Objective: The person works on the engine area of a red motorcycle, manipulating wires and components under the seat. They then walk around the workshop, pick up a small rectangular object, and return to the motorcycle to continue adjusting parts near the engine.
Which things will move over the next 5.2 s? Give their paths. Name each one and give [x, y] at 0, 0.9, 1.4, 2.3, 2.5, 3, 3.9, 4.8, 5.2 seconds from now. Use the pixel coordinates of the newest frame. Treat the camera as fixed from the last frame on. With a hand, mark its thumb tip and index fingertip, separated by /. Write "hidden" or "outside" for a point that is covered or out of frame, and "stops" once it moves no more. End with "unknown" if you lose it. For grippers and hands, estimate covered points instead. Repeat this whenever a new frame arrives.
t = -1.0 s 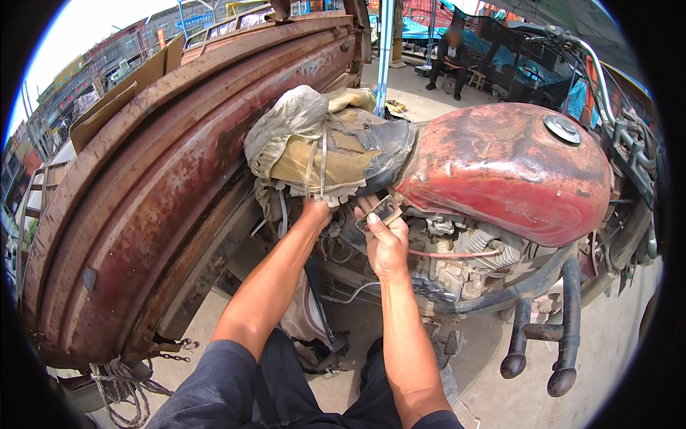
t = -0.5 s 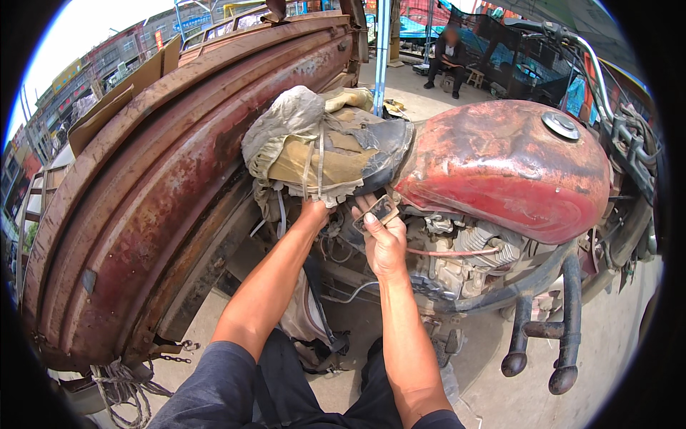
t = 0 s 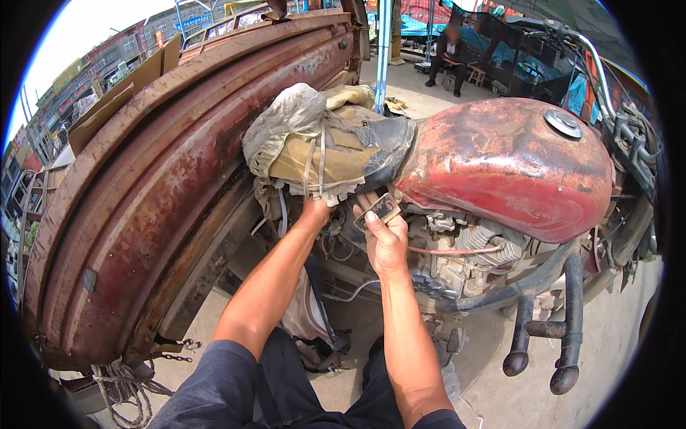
small rectangular metal part with mounting hole: [378, 211] [379, 210] [369, 209] [365, 201] [368, 204] [374, 206] [369, 208] [352, 193] [382, 205]
torn motorcycle seat wrapped in cloth: [328, 145] [328, 145] [328, 145] [328, 145] [328, 145] [328, 145] [324, 142] [305, 116] [314, 131]
left hand: [335, 178]/[333, 170] [338, 191]/[341, 193] [381, 297]/[381, 291] [426, 346]/[427, 340] [425, 347]/[427, 337] [407, 332]/[405, 323] [391, 147]/[376, 118] [348, 68]/[339, 62] [359, 92]/[351, 81]
right hand: [370, 213]/[377, 185] [371, 211]/[374, 185] [358, 207]/[358, 199] [358, 208]/[359, 199] [359, 211]/[360, 200] [362, 211]/[360, 200] [359, 209]/[363, 188] [343, 197]/[351, 166] [370, 204]/[371, 189]

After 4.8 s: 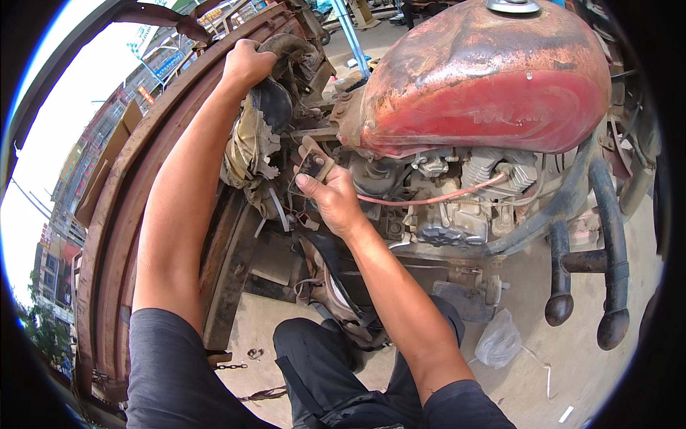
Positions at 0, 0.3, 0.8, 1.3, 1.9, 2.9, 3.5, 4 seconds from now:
small rectangular metal part with mounting hole: [312, 169] [352, 169] [376, 176] [385, 177] [335, 299] [352, 319] [325, 375] [280, 357]
torn motorcycle seat wrapped in cloth: [260, 116] [273, 125] [271, 119] [270, 131] [276, 144] stops
left hand: [271, 58]/[265, 55] [292, 73]/[284, 66] [325, 87]/[300, 79] [332, 106]/[301, 85] [335, 296]/[350, 285] [338, 301]/[362, 313] [322, 344]/[332, 369] [288, 330]/[290, 357]
right hand: [299, 177]/[306, 144] [337, 173]/[337, 158] [360, 181]/[360, 168] [373, 180]/[372, 170] [328, 310]/[333, 302] [388, 271]/[375, 284] [425, 343]/[408, 355] unknown

